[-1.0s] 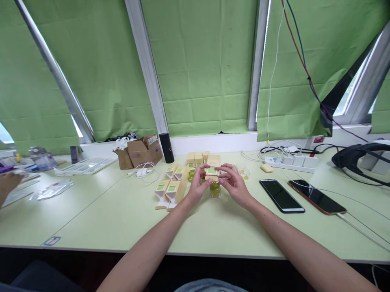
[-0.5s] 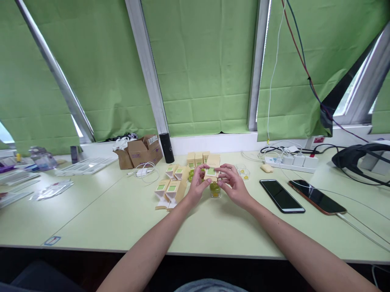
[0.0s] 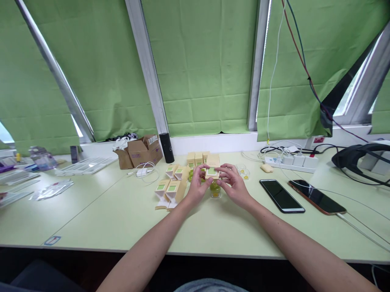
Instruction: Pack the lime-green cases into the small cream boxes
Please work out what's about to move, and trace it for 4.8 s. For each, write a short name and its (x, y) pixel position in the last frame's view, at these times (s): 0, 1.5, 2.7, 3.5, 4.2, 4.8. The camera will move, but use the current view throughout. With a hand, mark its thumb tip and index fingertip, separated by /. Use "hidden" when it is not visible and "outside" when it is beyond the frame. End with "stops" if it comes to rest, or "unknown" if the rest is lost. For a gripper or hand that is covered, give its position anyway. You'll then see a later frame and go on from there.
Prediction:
small cream box: (211, 173) (212, 171) (203, 168) (210, 184) stops
lime-green case: (215, 189) (215, 189) (215, 189) (222, 185) stops
left hand: (214, 178)/(209, 169) (213, 177)/(211, 167) (207, 170)/(200, 165) (206, 187)/(207, 177) (205, 177)/(205, 178) (202, 180)/(206, 169)
right hand: (217, 180)/(215, 171) (218, 177)/(216, 168) (218, 186)/(210, 173) (226, 188)/(224, 182) stops

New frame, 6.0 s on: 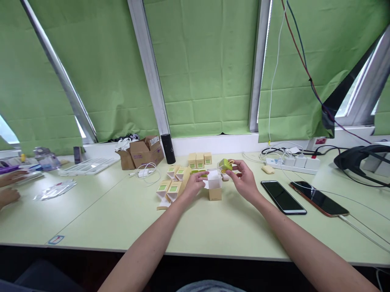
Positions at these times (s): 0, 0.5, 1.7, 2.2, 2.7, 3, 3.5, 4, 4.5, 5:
lime-green case: (225, 166) (220, 171) (216, 183) (215, 184) (215, 185) stops
right hand: (227, 170)/(229, 164) (223, 176)/(222, 168) (220, 188)/(217, 181) (218, 189)/(216, 184) (219, 181)/(216, 183) (218, 182)/(215, 184) (217, 183)/(214, 186) (223, 180)/(217, 180) (226, 178)/(223, 174) (228, 182)/(224, 174)

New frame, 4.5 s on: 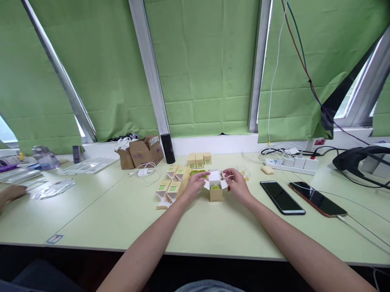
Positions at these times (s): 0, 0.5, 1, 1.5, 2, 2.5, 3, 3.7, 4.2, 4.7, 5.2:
left hand: (206, 184)/(211, 175) (208, 182)/(211, 175) (213, 182)/(210, 175) (215, 184)/(210, 175) (214, 184)/(209, 175) (214, 184)/(209, 175) (214, 184)/(210, 175) (214, 184)/(211, 175) (214, 184)/(211, 181) (210, 182)/(212, 180) (209, 186)/(211, 185)
right hand: (226, 178)/(223, 174) (227, 183)/(223, 174) (227, 184)/(224, 174) (227, 184)/(224, 174) (223, 182)/(223, 174) (218, 181)/(221, 175) (216, 183)/(220, 176) (216, 183)/(219, 176) (220, 183)/(219, 175) (221, 184)/(221, 182) (222, 187)/(221, 185)

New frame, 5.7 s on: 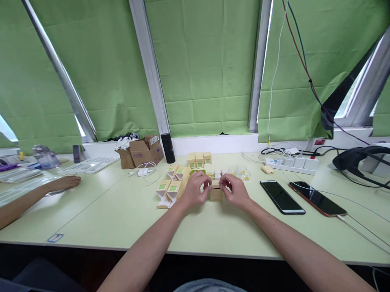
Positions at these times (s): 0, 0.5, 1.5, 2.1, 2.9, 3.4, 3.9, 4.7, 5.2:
small cream box: (216, 192) (216, 192) (216, 192) (215, 191) (215, 191) (215, 189) (215, 189) (218, 189) (212, 164)
left hand: (209, 187)/(210, 187) (208, 189)/(209, 189) (209, 190)/(209, 192) (208, 179)/(210, 180) (204, 181)/(209, 182) (206, 182)/(208, 186) (205, 178)/(207, 181) (213, 192)/(223, 182) (208, 167)/(216, 157)

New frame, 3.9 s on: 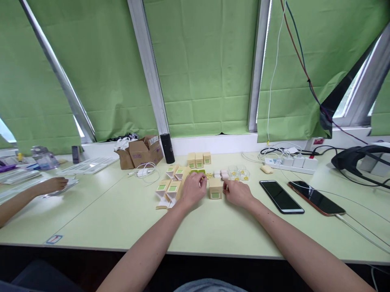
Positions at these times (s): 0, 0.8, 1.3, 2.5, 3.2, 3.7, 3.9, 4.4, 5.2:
small cream box: (215, 189) (218, 189) (212, 164) hidden hidden hidden hidden hidden (208, 162)
left hand: (205, 178)/(206, 181) (213, 192)/(223, 182) (208, 167)/(216, 157) (212, 170)/(214, 167) (216, 173)/(215, 165) (215, 171)/(214, 164) (215, 170)/(214, 164) (213, 169)/(213, 163) (197, 180)/(198, 180)

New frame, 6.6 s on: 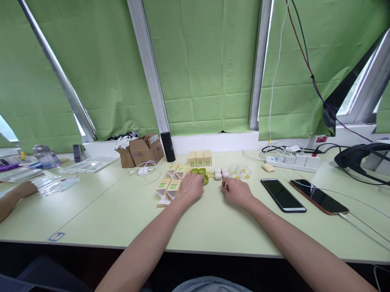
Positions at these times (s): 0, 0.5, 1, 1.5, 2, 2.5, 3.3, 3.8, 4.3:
lime-green case: (205, 179) (215, 180) (216, 179) (217, 176) stops
left hand: (201, 182)/(202, 185) (209, 186)/(211, 188) (210, 186)/(211, 189) (214, 184)/(214, 168) (213, 182)/(215, 172) (214, 182)/(214, 171) (212, 177)/(212, 181) (211, 181)/(212, 175) (214, 180)/(215, 170)
right hand: (225, 189)/(224, 188) (222, 185)/(219, 173) (220, 186)/(217, 173) (222, 183)/(219, 173) (220, 182)/(218, 171) (220, 182)/(218, 170) (220, 176)/(218, 172) (222, 175)/(220, 175) (219, 178)/(219, 169)

